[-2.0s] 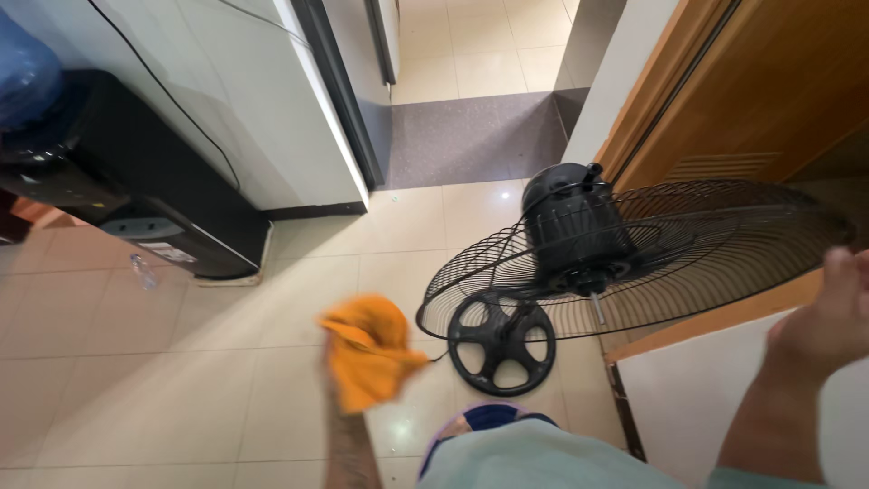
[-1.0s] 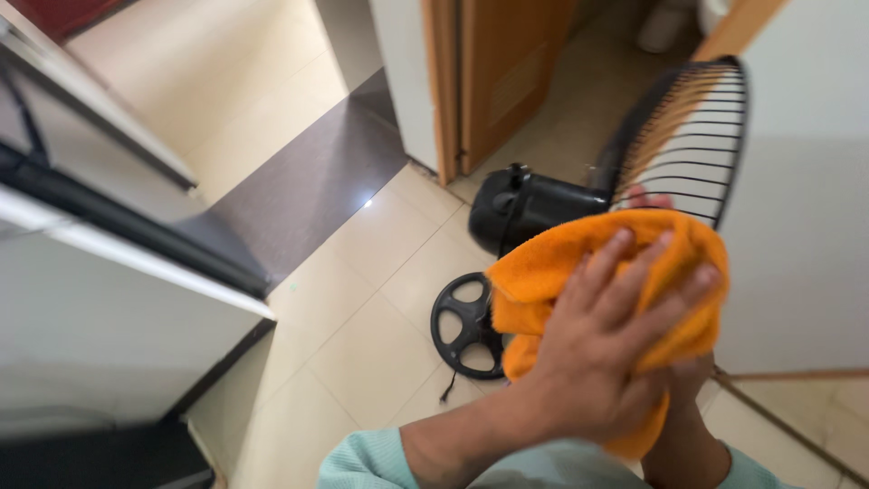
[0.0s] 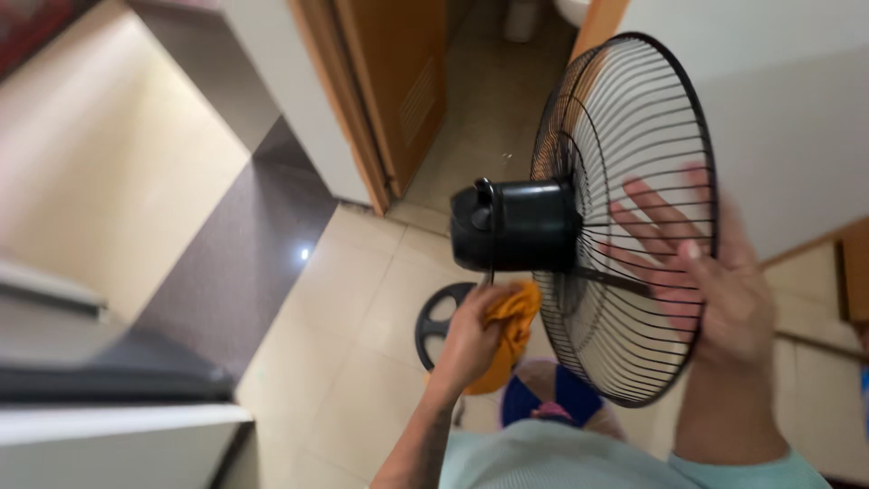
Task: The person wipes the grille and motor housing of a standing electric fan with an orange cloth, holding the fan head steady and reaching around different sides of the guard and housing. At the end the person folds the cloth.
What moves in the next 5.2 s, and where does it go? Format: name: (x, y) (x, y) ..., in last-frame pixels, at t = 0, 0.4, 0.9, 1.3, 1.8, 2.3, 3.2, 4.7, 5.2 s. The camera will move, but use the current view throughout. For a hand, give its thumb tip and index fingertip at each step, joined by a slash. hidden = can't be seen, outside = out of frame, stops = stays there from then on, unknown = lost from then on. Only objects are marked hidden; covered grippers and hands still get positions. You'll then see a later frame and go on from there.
orange cloth: (508, 333) (609, 276) (473, 232) (518, 234) (512, 213) (576, 268) (573, 254) (524, 249) (520, 250)
black standing fan: (543, 227) (558, 228) (563, 232) (558, 256) (557, 272) (543, 278) (571, 280) (573, 267) (576, 270)
left hand: (495, 319)/(511, 285) (619, 316)/(617, 263) (557, 278)/(589, 272) (571, 228)/(597, 231) (523, 237)/(551, 236) (547, 273)/(585, 280) (565, 254)/(591, 259) (528, 241)/(551, 233) (518, 265)/(534, 251)
right hand: (692, 245)/(691, 174) (732, 275)/(744, 226) (728, 278)/(730, 228) (730, 332)/(752, 279) (746, 415)/(770, 359) (561, 308)/(584, 295) (548, 321)/(603, 307) (553, 270)/(571, 248) (556, 271)/(568, 249)

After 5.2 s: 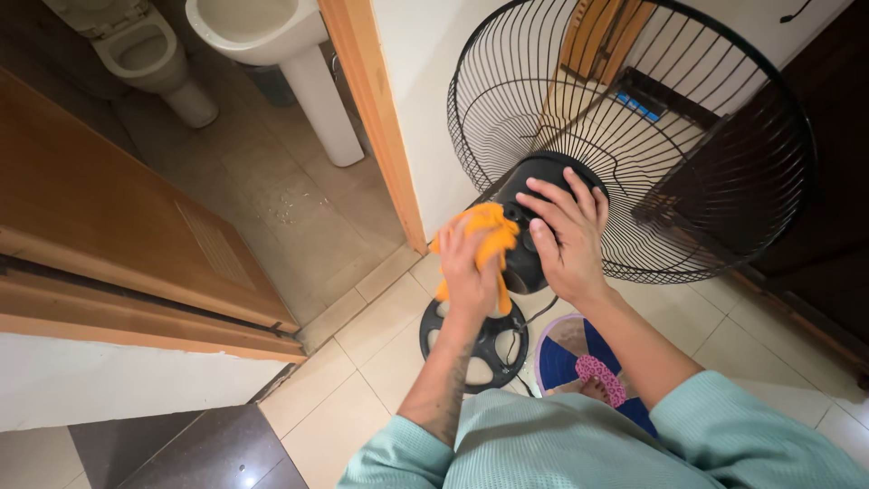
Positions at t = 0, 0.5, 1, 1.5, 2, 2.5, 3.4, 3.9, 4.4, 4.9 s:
orange cloth: (486, 242) (460, 236) (467, 250) (481, 234) (496, 230) (474, 243) (488, 218) (469, 273) (477, 247) (458, 273)
left hand: (497, 252)/(496, 230) (499, 244)/(486, 222) (520, 260)/(511, 235) (510, 263)/(509, 241) (510, 228)/(503, 195) (443, 176)/(458, 159) (524, 193)/(545, 173) (467, 225)/(481, 200) (475, 252)/(467, 224) (428, 251)/(451, 228)
right hand: (536, 223)/(521, 202) (525, 216)/(513, 201) (528, 215)/(518, 206) (528, 214)/(516, 206) (526, 222)/(518, 209) (525, 230)/(514, 216) (525, 246)/(520, 232) (542, 240)/(531, 230) (538, 233)/(534, 219) (537, 230)/(532, 216)

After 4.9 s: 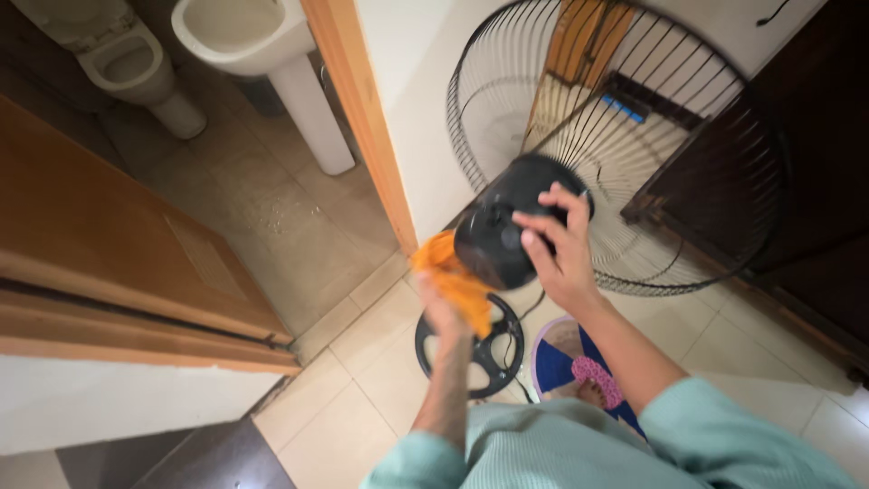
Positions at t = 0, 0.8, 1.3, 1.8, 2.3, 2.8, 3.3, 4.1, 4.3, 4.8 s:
orange cloth: (452, 278) (532, 347) (514, 287) (555, 294) (517, 387) (387, 488) (422, 450) (515, 347) (605, 240) (553, 269)
black power cord: (519, 319) (558, 307) (548, 319) (584, 341) (503, 322) (437, 311) (453, 333) (439, 303) stops
left hand: (421, 257)/(444, 234) (491, 321)/(513, 291) (494, 219)/(520, 221) (522, 272)/(535, 251) (505, 344)/(519, 325) (390, 478)/(384, 457) outside/(366, 480) (471, 353)/(468, 304) (485, 239)/(456, 193) (515, 220)/(474, 185)
right hand: (529, 234)/(523, 220) (573, 341)/(553, 333) (564, 367)/(558, 367) (570, 341)/(556, 345) (502, 294)/(475, 290) (495, 136)/(466, 125) (507, 143)/(478, 125) (514, 326)/(507, 257) (578, 232)/(601, 180) (531, 232)/(523, 215)

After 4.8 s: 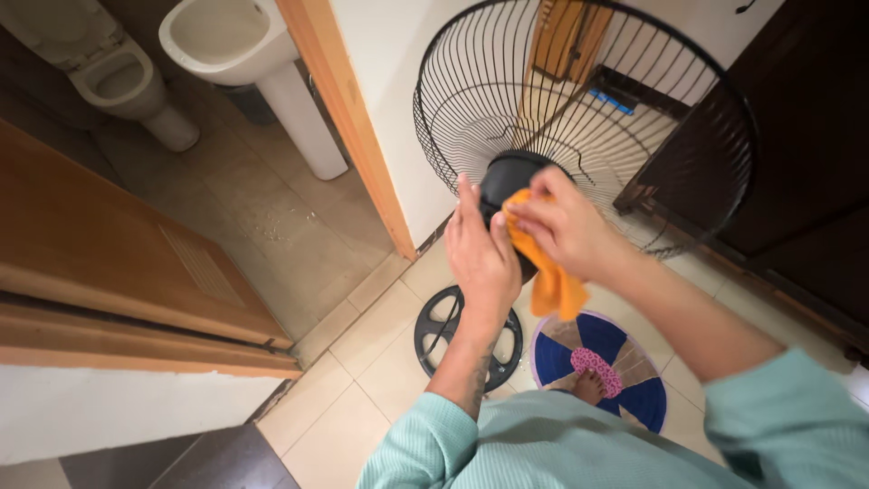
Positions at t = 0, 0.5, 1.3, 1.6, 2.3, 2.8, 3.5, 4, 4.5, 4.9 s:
orange cloth: (540, 258) (560, 269) (542, 249) (518, 220) (511, 208) (506, 205) (563, 308) (547, 264) (518, 248) (530, 257)
left hand: (500, 212)/(459, 178) (517, 214)/(473, 179) (508, 236)/(464, 204) (540, 251)/(456, 206) (550, 260)/(439, 206) (547, 256)/(439, 204) (492, 240)/(441, 206) (476, 246)/(439, 210) (484, 255)/(448, 218) (496, 256)/(461, 219)
right hand: (518, 223)/(509, 206) (517, 219)/(507, 207) (485, 207)/(474, 194) (491, 216)/(479, 194) (498, 211)/(474, 185) (493, 204)/(485, 169) (556, 274)/(546, 247) (561, 260)/(548, 236) (508, 257)/(516, 229) (519, 258)/(528, 232)

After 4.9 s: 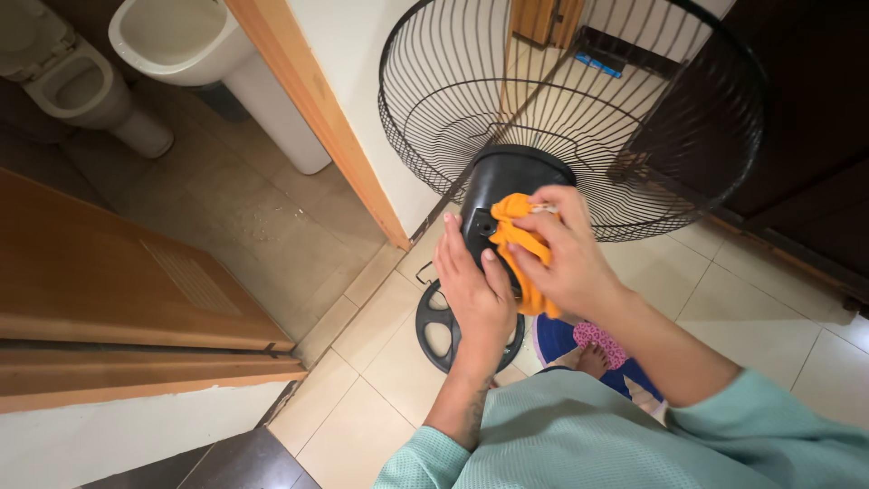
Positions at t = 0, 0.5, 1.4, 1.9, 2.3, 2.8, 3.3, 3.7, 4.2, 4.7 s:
orange cloth: (523, 247) (519, 250) (529, 205) (530, 195) (518, 312) (538, 343) (562, 325) (504, 340) (442, 271) (486, 253)
black standing fan: (516, 193) (513, 189) (502, 195) (502, 193) (507, 186) (511, 186) (511, 186) (511, 186) (511, 186) (522, 175)
left hand: (488, 248)/(447, 214) (486, 242)/(442, 207) (484, 255)/(452, 219) (475, 254)/(442, 220) (483, 247)/(449, 212) (467, 271)/(424, 236) (476, 366)/(474, 343) (470, 304)/(504, 278) (487, 289)/(473, 258) (461, 224)/(449, 197)
right hand: (511, 249)/(519, 221) (519, 246)/(526, 221) (519, 213)/(517, 185) (534, 203)/(528, 181) (533, 231)/(506, 223) (549, 277)/(516, 284) (659, 254)/(613, 253) (560, 281)/(529, 272) (513, 184)/(492, 163) (474, 187)/(456, 158)

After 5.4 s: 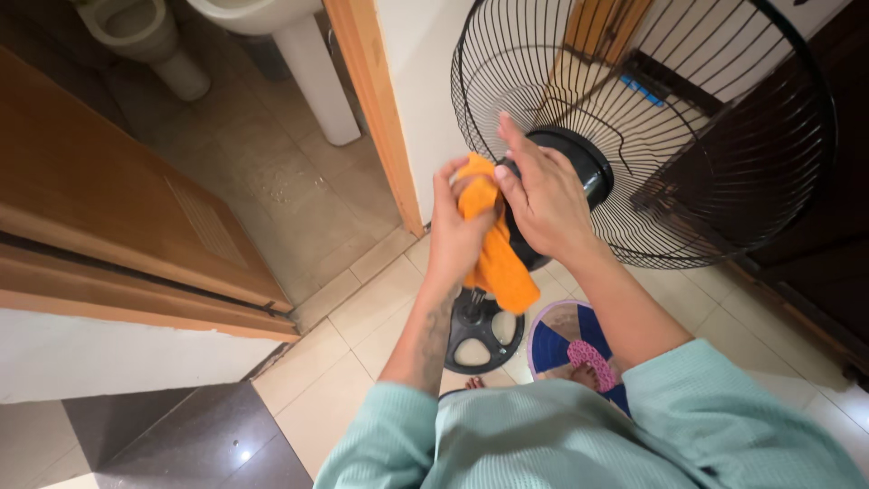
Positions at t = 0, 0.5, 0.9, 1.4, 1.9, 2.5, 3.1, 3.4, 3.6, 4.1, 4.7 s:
orange cloth: (492, 238) (491, 226) (475, 231) (493, 243) (460, 237) (484, 243) (480, 244) (472, 239) (469, 197) (503, 207) (518, 170)
left hand: (489, 207)/(466, 158) (504, 226)/(491, 200) (538, 245)/(510, 181) (472, 196)/(476, 180) (496, 231)/(485, 203) (535, 255)/(497, 229) (498, 246)/(468, 222) (468, 183)/(478, 165) (490, 179)/(486, 130) (510, 228)/(537, 191) (535, 194)/(547, 160)
right hand: (500, 172)/(506, 117) (508, 162)/(516, 105) (528, 158)/(520, 110) (507, 169)/(508, 126) (502, 169)/(495, 150) (514, 153)/(507, 136) (508, 161)/(500, 149) (501, 168)/(494, 154) (499, 182)/(502, 164) (581, 159)/(583, 135) (602, 154)/(605, 128)

